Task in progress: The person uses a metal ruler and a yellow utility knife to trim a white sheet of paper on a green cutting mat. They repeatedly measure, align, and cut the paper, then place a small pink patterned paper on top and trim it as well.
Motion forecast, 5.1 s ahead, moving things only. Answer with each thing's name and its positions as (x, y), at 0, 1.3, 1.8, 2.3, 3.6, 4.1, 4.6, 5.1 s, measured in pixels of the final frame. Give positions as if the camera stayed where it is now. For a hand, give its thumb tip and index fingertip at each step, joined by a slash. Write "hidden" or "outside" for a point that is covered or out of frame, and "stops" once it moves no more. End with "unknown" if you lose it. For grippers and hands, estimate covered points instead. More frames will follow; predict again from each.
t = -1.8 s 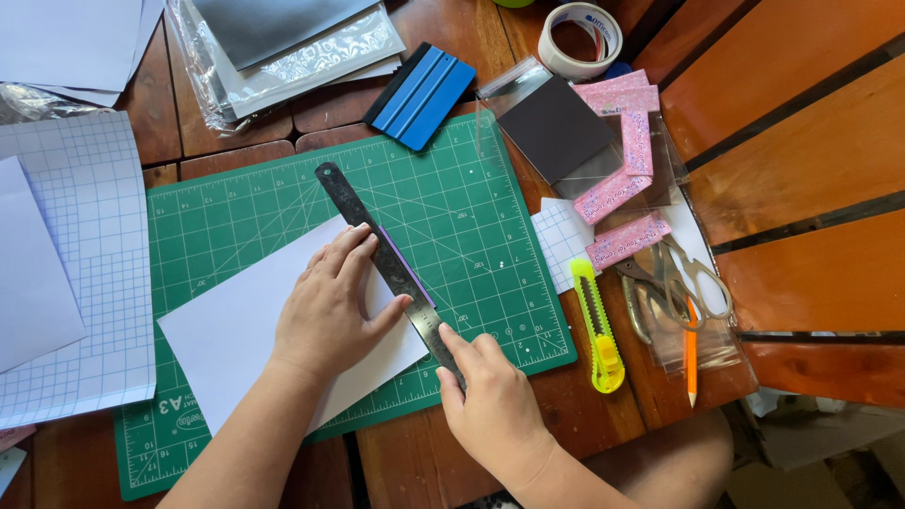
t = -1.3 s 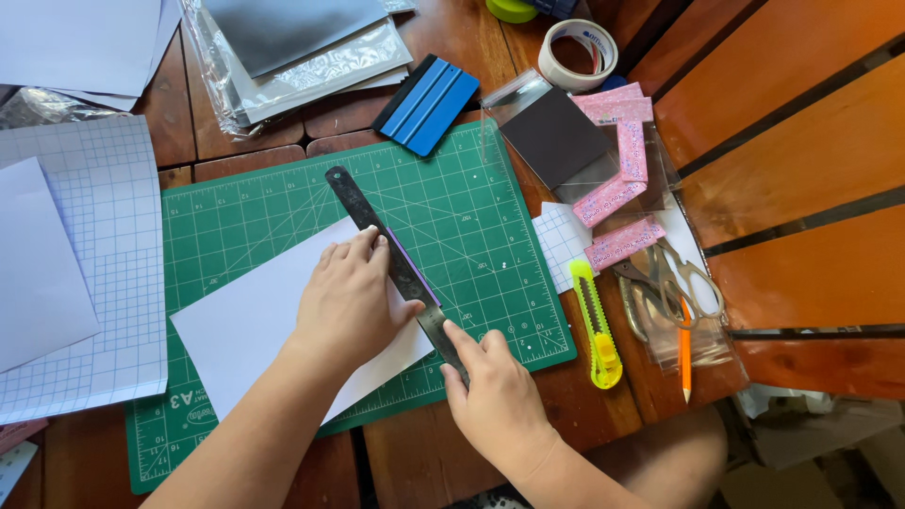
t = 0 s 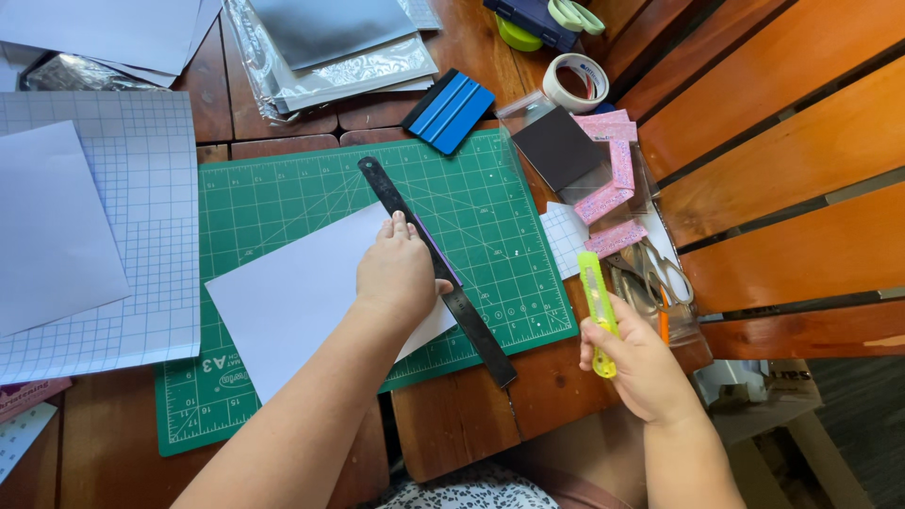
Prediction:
yellow utility knife: (598, 312) (461, 240) (435, 239) (432, 242) (440, 257) (457, 280) (473, 303) (484, 317)
left hand: (451, 290)/(408, 223) (449, 294)/(409, 226) (447, 288)/(411, 225) (442, 282)/(410, 226) (437, 275)/(411, 224) (445, 287)/(411, 224) (451, 291)/(409, 224) (454, 291)/(410, 223)
right hand: (586, 325)/(578, 299) (465, 259)/(458, 218) (444, 251)/(434, 215) (442, 251)/(431, 218) (454, 268)/(441, 237) (473, 298)/(459, 263) (491, 328)/(475, 292) (500, 341)/(485, 302)

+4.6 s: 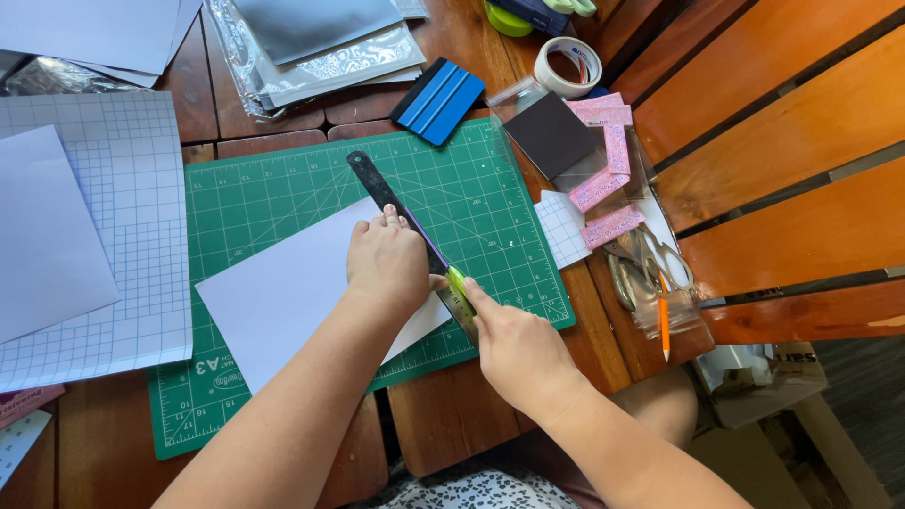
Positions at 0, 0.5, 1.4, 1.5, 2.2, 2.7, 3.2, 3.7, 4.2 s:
yellow utility knife: (465, 297) (477, 310) (421, 232) (419, 232) (422, 243) (433, 254) (449, 277) (465, 297) (473, 310)
left hand: (445, 285)/(400, 218) (448, 285)/(401, 217) (413, 249)/(401, 219) (411, 249)/(401, 221) (420, 255)/(401, 218) (427, 267)/(401, 217) (439, 283)/(400, 218) stops
right hand: (484, 322)/(467, 285) (494, 334)/(478, 294) (432, 244)/(420, 214) (429, 244)/(418, 216) (435, 248)/(420, 226) (449, 263)/(434, 240) (467, 289)/(450, 264) (484, 314)/(466, 285) (489, 332)/(475, 297)

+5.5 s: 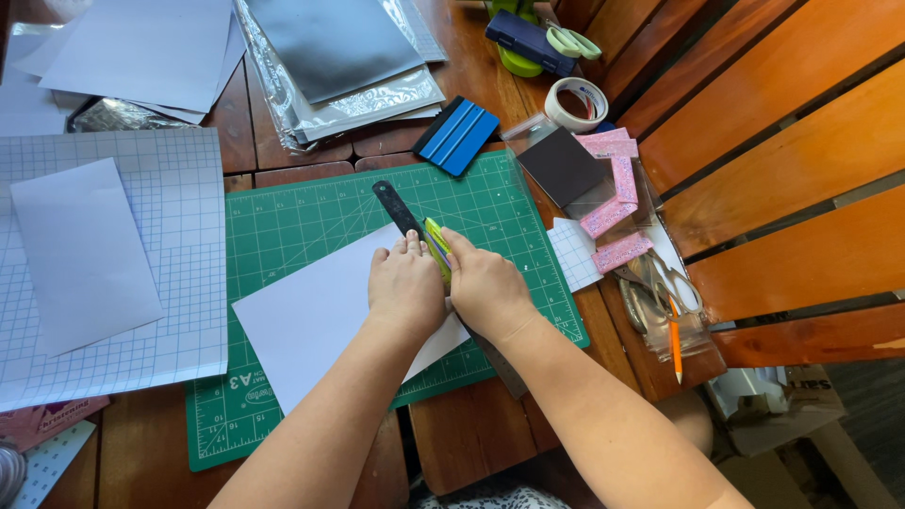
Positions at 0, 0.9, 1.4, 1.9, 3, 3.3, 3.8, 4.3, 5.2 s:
metal ruler: (447, 287) (446, 288) (445, 283) (448, 287) (446, 284) (447, 285) (447, 284) (447, 284) (467, 311)
yellow utility knife: (443, 252) (446, 268) (471, 301) (495, 336) (557, 281) stops
white paper sheet: (349, 320) (347, 321) (348, 322) (348, 323) (350, 325) (350, 325) (350, 321) (351, 323) (370, 272)
thin purple paper strip: hidden hidden hidden (453, 266) (444, 252) (453, 250) (517, 247) stops
left hand: (446, 291)/(422, 244) (441, 284)/(424, 243) (461, 303)/(421, 243) (466, 305)/(421, 243) (459, 307)/(422, 246) (459, 305)/(424, 246) (430, 280)/(418, 255) (413, 278)/(413, 258) (432, 395)/(407, 428)
right hand: (452, 258)/(440, 231) (463, 276)/(442, 251) (491, 314)/(472, 289) (513, 355)/(496, 319) (457, 282)/(458, 275) (466, 270)/(457, 269) (459, 284)/(465, 262) (449, 292)/(457, 266) (452, 288)/(452, 275)

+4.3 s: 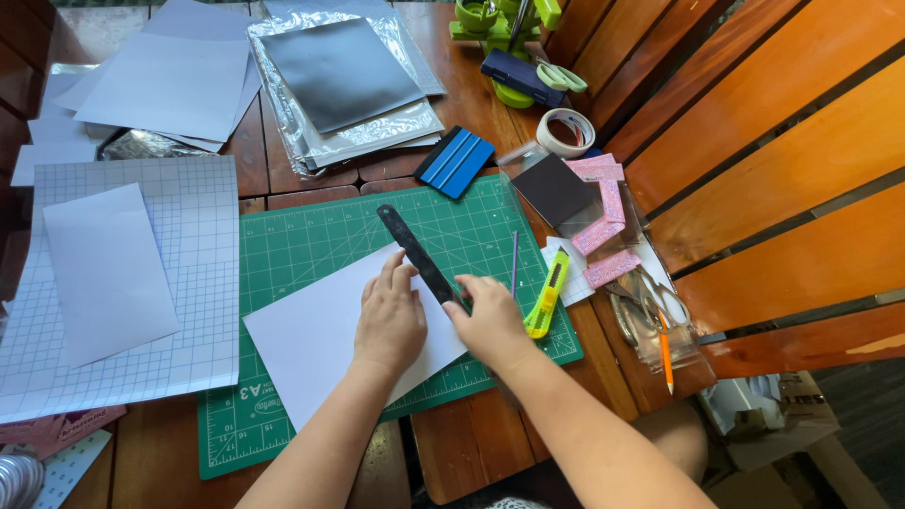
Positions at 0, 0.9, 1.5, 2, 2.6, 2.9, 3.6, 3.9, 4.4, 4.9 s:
metal ruler: (447, 298) (466, 323) (473, 380) (541, 353) (526, 330) (540, 329) (451, 310) (444, 308) (450, 298) (450, 299)
white paper sheet: (356, 335) (375, 287) (370, 271) (389, 286) (405, 272) (378, 300) (371, 309) stops
left hand: (415, 293)/(415, 274) (433, 400)/(409, 433) (386, 313)/(334, 308) (349, 333)/(334, 285) (387, 319)/(346, 291) (347, 349)/(301, 310) (409, 282)/(413, 259) (434, 273)/(431, 242) (454, 300)/(425, 227) (457, 311)/(426, 227)
right hand: (449, 306)/(456, 282) (452, 301)/(452, 290) (447, 362)/(448, 336) (525, 332)/(521, 309) (514, 320)/(519, 295) (535, 319)/(530, 296) (439, 296)/(446, 267) (431, 298)/(440, 273) (464, 391)/(474, 340) (467, 389)/(474, 340)

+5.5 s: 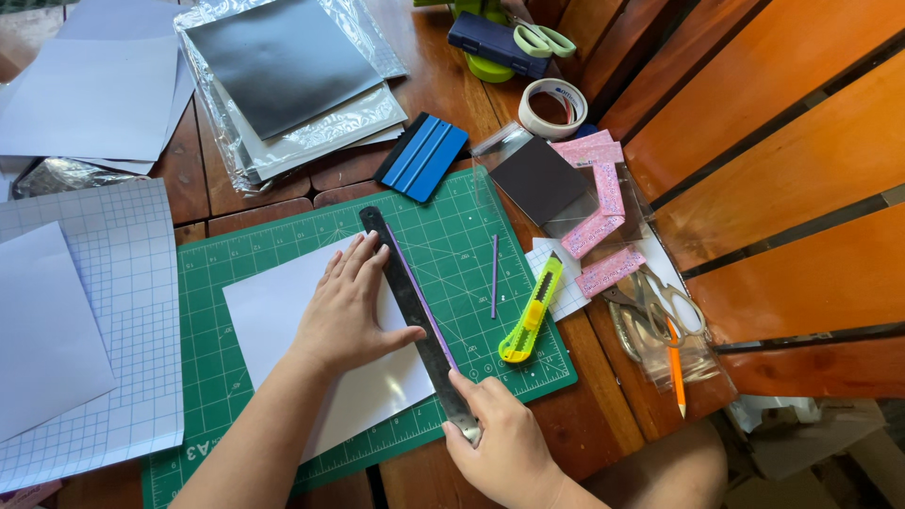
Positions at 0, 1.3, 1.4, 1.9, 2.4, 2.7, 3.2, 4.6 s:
left hand: (425, 333)/(388, 247) (425, 334)/(389, 246) (425, 334)/(389, 246) (425, 335)/(388, 248) (425, 336)/(387, 248) (425, 335)/(386, 248) (423, 337)/(386, 249) (435, 355)/(387, 246)
right hand: (446, 427)/(452, 370) (447, 428)/(452, 371) (447, 427)/(452, 371) (448, 428)/(452, 372) (456, 450)/(460, 396) stops

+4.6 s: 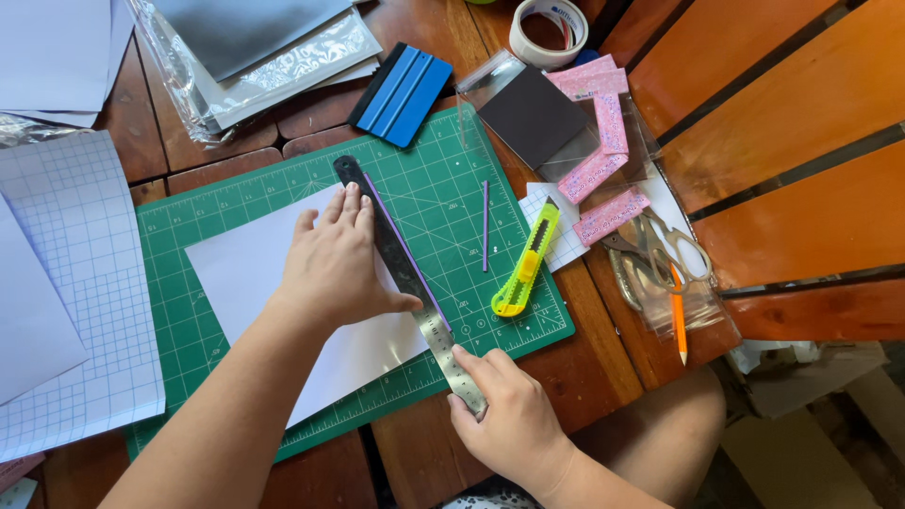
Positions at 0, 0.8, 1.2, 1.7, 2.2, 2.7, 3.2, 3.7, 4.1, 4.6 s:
yellow utility knife: (527, 260) (527, 260) (527, 260) (527, 260) (527, 260) (527, 260) (530, 262) (477, 219) (399, 188) (391, 195)
left hand: (426, 310)/(368, 195) (424, 309)/(369, 195) (424, 310)/(369, 194) (425, 310)/(370, 193) (426, 308)/(370, 194) (431, 317)/(369, 192) (431, 321)/(367, 202) (430, 324)/(367, 204) (427, 325)/(366, 204) (401, 278)/(365, 203)
right hand: (454, 399)/(454, 348) (452, 398)/(455, 349) (454, 399)/(456, 348) (456, 399)/(455, 346) (453, 397)/(455, 347) (450, 405)/(456, 347) (511, 278)/(539, 227) (472, 252)/(477, 193) (393, 200)/(389, 160) (389, 204)/(383, 172)

